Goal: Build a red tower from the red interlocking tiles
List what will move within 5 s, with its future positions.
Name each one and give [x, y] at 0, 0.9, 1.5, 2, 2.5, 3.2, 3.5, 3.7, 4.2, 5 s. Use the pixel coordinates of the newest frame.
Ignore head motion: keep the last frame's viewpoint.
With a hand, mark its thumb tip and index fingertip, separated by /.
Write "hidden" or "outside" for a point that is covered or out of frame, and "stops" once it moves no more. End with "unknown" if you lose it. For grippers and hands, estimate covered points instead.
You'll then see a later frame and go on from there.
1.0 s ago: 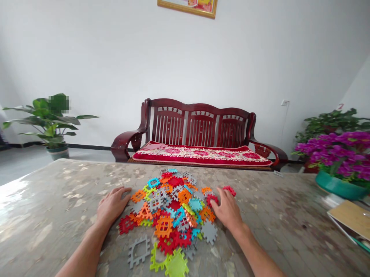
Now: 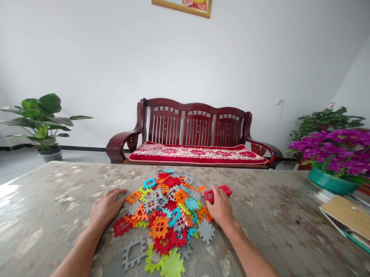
red interlocking tile: [209, 196] [225, 188] stops
red interlocking tile: hidden hidden hidden hidden [183, 226] [182, 223] [181, 221] [179, 221] [182, 221] [200, 200]
right hand: [210, 199]/[211, 187] [224, 192]/[230, 179] [223, 193]/[231, 182] [210, 196]/[208, 191] [189, 216]/[185, 204] [185, 231]/[183, 220] [184, 230]/[182, 215] [187, 229]/[183, 221] [194, 224]/[188, 215] [202, 206]/[201, 190]

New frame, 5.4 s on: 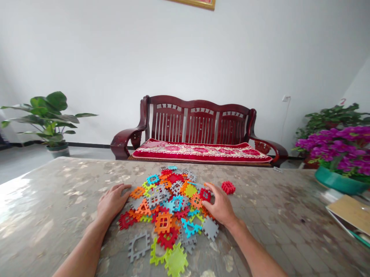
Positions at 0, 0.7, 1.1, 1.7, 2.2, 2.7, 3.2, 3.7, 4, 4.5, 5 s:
red interlocking tile: [205, 195] [229, 185] stops
red interlocking tile: hidden hidden hidden hidden [181, 212] [181, 212] [180, 212] [185, 206] [193, 198] [201, 191] [206, 195]
right hand: [206, 200]/[205, 184] [229, 185]/[234, 176] [225, 187]/[234, 177] [226, 190]/[236, 179] [214, 193]/[212, 192] [190, 214]/[186, 206] [187, 214]/[182, 209] [194, 205]/[188, 204] [200, 197]/[193, 196] [212, 191]/[204, 186] [208, 198]/[205, 191]

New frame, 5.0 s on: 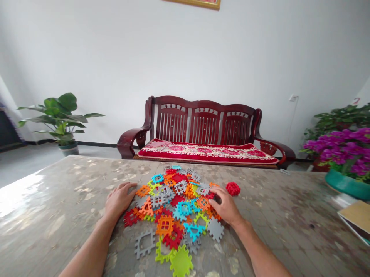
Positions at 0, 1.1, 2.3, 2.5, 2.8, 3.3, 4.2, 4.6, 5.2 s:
red interlocking tile: [210, 195] [234, 186] stops
red interlocking tile: [173, 237] [173, 237] [173, 237] [173, 237] [173, 237] [177, 231] [181, 214] [201, 192] [206, 193]
right hand: [212, 199]/[209, 192] [234, 188]/[243, 181] [230, 192]/[242, 181] [232, 190]/[241, 179] [202, 204]/[198, 204] [170, 243]/[177, 224] [187, 209]/[187, 217] [208, 191]/[204, 190] [209, 199]/[209, 188]

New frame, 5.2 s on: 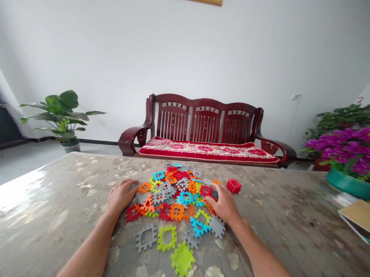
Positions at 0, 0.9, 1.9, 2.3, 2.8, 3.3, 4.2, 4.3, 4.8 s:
red interlocking tile: [206, 191] [204, 193] [234, 182] stops
red interlocking tile: [165, 212] [165, 212] [165, 212] [165, 212] [165, 212] [165, 212] [165, 211] [166, 210] [203, 185]
right hand: [209, 197]/[209, 186] [206, 200]/[205, 189] [236, 185]/[243, 176] [235, 187]/[242, 178] [234, 187]/[243, 178] [231, 184]/[235, 178] [164, 222]/[166, 201] [165, 219]/[166, 200] [203, 192]/[203, 178]

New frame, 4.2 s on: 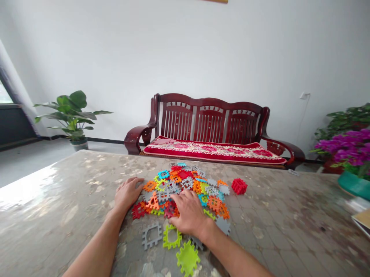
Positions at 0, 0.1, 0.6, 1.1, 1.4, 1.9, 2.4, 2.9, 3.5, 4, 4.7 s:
red interlocking tile: [170, 209] [171, 208] [208, 185] [212, 188] [211, 187] [210, 188] [210, 189] [208, 189] [209, 188] [209, 187] [240, 184]
right hand: [169, 220]/[171, 200] [170, 217]/[171, 199] [209, 192]/[208, 178] [213, 191]/[216, 181] [211, 191]/[215, 181] [214, 193]/[213, 180] [215, 196]/[212, 180] [211, 194]/[212, 178] [211, 194]/[212, 178] [211, 192]/[213, 179] [241, 184]/[249, 176]

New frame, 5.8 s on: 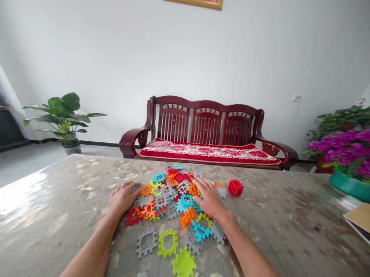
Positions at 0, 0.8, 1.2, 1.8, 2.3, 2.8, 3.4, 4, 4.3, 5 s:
left hand: [139, 188]/[139, 185] [140, 188]/[141, 185] [140, 188]/[141, 185] [141, 188]/[143, 185] [141, 188]/[143, 185] [141, 187]/[143, 185] [152, 184]/[156, 182] [151, 183]/[159, 183] [139, 182]/[143, 180] [143, 191]/[145, 186]
right hand: [196, 197]/[193, 182] [186, 205]/[182, 203] [186, 204]/[182, 203] [187, 205]/[181, 200] [184, 206]/[179, 199] [211, 194]/[211, 185] [209, 189]/[208, 182] [213, 187]/[210, 184] [201, 194]/[196, 190] [191, 199]/[188, 197]

